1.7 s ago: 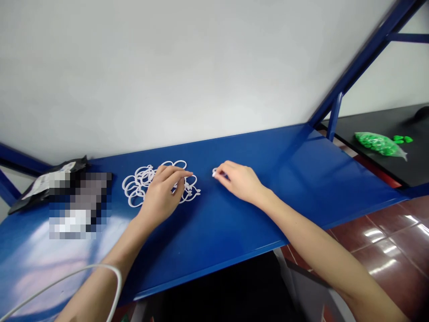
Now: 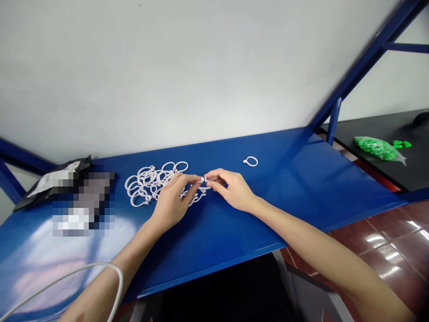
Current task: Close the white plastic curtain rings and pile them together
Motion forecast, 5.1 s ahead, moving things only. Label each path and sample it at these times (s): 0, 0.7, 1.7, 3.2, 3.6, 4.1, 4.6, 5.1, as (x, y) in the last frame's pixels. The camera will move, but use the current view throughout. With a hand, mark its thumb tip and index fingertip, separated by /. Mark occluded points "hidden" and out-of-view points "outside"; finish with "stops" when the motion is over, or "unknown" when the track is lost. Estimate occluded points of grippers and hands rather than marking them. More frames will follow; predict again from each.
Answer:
white plastic curtain ring: (204, 183) (204, 187) (206, 189) (247, 159) stops
white plastic curtain ring: hidden hidden hidden (203, 189) (205, 188) (204, 189) (214, 172) (241, 160)
left hand: (198, 184)/(200, 182) (201, 188)/(202, 187) (203, 189)/(206, 192) (202, 188)/(203, 188) (201, 189)/(205, 187) (200, 191)/(205, 189) (193, 182)/(200, 177) (193, 188)/(195, 188)
right hand: (207, 183)/(204, 179) (207, 188)/(203, 187) (207, 191)/(205, 190) (207, 190)/(207, 190) (207, 190)/(206, 189) (206, 193)/(205, 193) (213, 176)/(215, 175) (236, 162)/(240, 160)

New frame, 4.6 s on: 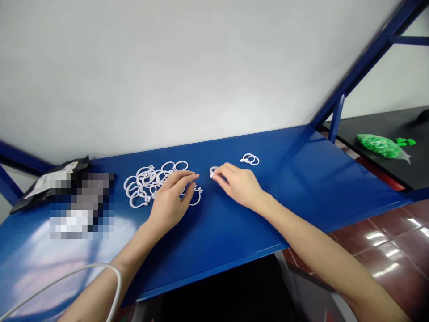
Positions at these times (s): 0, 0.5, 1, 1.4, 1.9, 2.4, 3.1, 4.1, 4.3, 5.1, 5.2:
white plastic curtain ring: (215, 172) (242, 160) stops
white plastic curtain ring: hidden hidden (192, 188) (199, 193) (203, 190) (203, 191) (204, 195) (239, 153) stops
white plastic curtain ring: (194, 198) (194, 198) (194, 198) (194, 198) (194, 198) (194, 198) hidden (201, 192) (204, 188) stops
left hand: (193, 182)/(200, 177) (193, 188)/(195, 187) (197, 185)/(199, 185) (198, 185)/(203, 187) (201, 185)/(200, 183) (202, 188)/(202, 186) (201, 194)/(204, 198) (198, 185)/(198, 186) (200, 187)/(201, 186) (205, 190)/(203, 190) (205, 191)/(202, 191)
right hand: (214, 176)/(216, 174) (237, 161)/(241, 159) (206, 192)/(203, 181) (205, 191)/(202, 189) (206, 186)/(205, 187) (205, 190)/(205, 193) (207, 197)/(208, 201) (208, 188)/(208, 184) (209, 187)/(207, 186) (208, 190)/(206, 190) (208, 191)/(206, 190)

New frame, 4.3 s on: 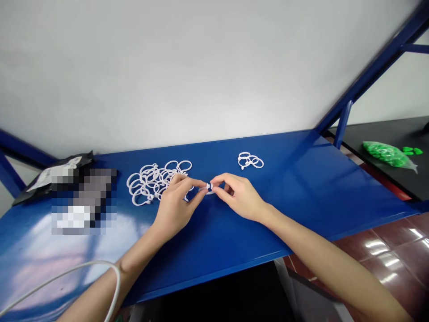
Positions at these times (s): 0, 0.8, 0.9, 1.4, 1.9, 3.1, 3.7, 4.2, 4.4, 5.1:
white plastic curtain ring: (208, 190) (209, 191) (209, 191) (209, 199) (220, 175) (249, 159) (249, 159) (249, 159) (249, 159) hidden
white plastic curtain ring: hidden hidden hidden hidden hidden (211, 184) (210, 191) (208, 193) (207, 195) (245, 161)
left hand: (204, 188)/(205, 187) (209, 191)/(206, 191) (208, 192)/(206, 192) (202, 194)/(206, 202) (195, 182)/(202, 178) (206, 188)/(203, 183) (208, 189)/(205, 187) (205, 192)/(206, 196) (202, 193)/(206, 201) (181, 198)/(191, 191)
right hand: (213, 189)/(211, 187) (212, 191)/(209, 191) (212, 192)/(209, 192) (213, 199)/(211, 200) (218, 179)/(218, 179) (212, 184)/(215, 191) (211, 187)/(211, 189) (211, 193)/(209, 197) (211, 196)/(208, 201) (243, 157)/(239, 157)

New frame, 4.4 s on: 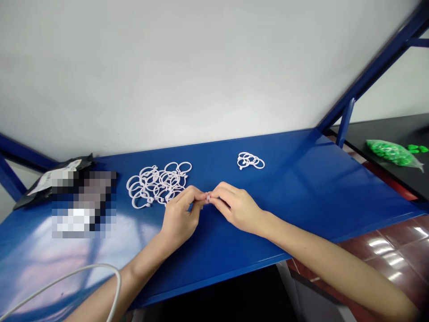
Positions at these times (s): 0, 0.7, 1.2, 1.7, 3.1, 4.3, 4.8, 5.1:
white plastic curtain ring: (208, 198) (246, 162) (249, 169) stops
white plastic curtain ring: hidden (179, 195) (192, 202) (210, 194) (244, 161) (247, 150) stops
white plastic curtain ring: hidden hidden hidden hidden hidden (210, 193) (210, 198) (210, 203)
left hand: (203, 196)/(206, 203) (181, 200)/(192, 193) (194, 193)/(192, 197) (206, 193)/(205, 192) (161, 182)/(173, 180) (205, 195)/(208, 191) (207, 195)/(209, 197) (205, 199)/(210, 205)
right hand: (212, 199)/(209, 204) (243, 158)/(240, 158) (213, 194)/(213, 191) (212, 191)/(211, 193) (240, 163)/(242, 163) (214, 191)/(211, 193) (212, 195)/(210, 199) (212, 202)/(211, 207)

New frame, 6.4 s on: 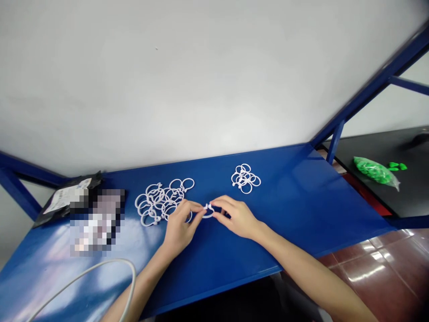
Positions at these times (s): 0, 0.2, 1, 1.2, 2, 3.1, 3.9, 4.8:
white plastic curtain ring: (207, 212) (214, 214) (211, 217) (210, 219) (243, 183) (246, 185) (246, 185) hidden
white plastic curtain ring: hidden hidden (185, 214) (185, 214) (186, 214) (214, 214) (209, 216) (242, 180)
left hand: (203, 210)/(201, 212) (210, 217)/(208, 220) (208, 217)/(209, 220) (205, 218)/(209, 223) (183, 209)/(192, 204) (209, 219)/(211, 217) (209, 218)/(209, 218) (192, 198)/(188, 187)
right hand: (214, 213)/(210, 206) (215, 214)/(210, 215) (213, 218)/(209, 219) (213, 222)/(210, 223) (240, 182)/(239, 183) (216, 211)/(211, 215) (212, 218)/(209, 218) (238, 183)/(236, 183)

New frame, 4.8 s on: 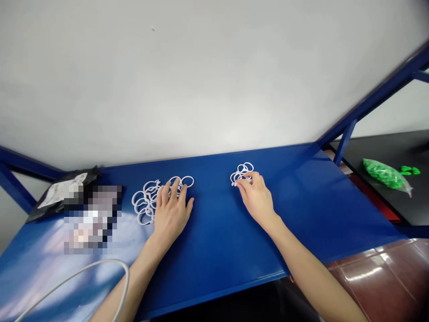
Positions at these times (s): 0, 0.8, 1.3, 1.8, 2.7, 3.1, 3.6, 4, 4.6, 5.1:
white plastic curtain ring: (187, 182) (206, 216) (210, 212) (209, 217) (248, 180) hidden hidden hidden hidden hidden
white plastic curtain ring: (175, 182) (175, 182) (175, 182) (175, 182) (175, 182) (192, 195) (213, 211) (211, 213) (210, 215) (210, 222)
left hand: (190, 197)/(187, 185) (207, 213)/(208, 211) (207, 212)/(207, 214) (209, 218)/(208, 220) (189, 193)/(186, 181) (196, 187)/(199, 186) (207, 216)/(211, 212) (204, 215)/(208, 212) (209, 217)/(210, 217) (204, 221)/(210, 224)
right hand: (239, 183)/(237, 183) (211, 222)/(210, 224) (214, 212)/(211, 212) (213, 218)/(208, 219) (246, 180)/(246, 178) (233, 189)/(231, 185) (214, 222)/(213, 214) (215, 212)/(215, 216) (213, 216)/(209, 217) (211, 222)/(208, 222)

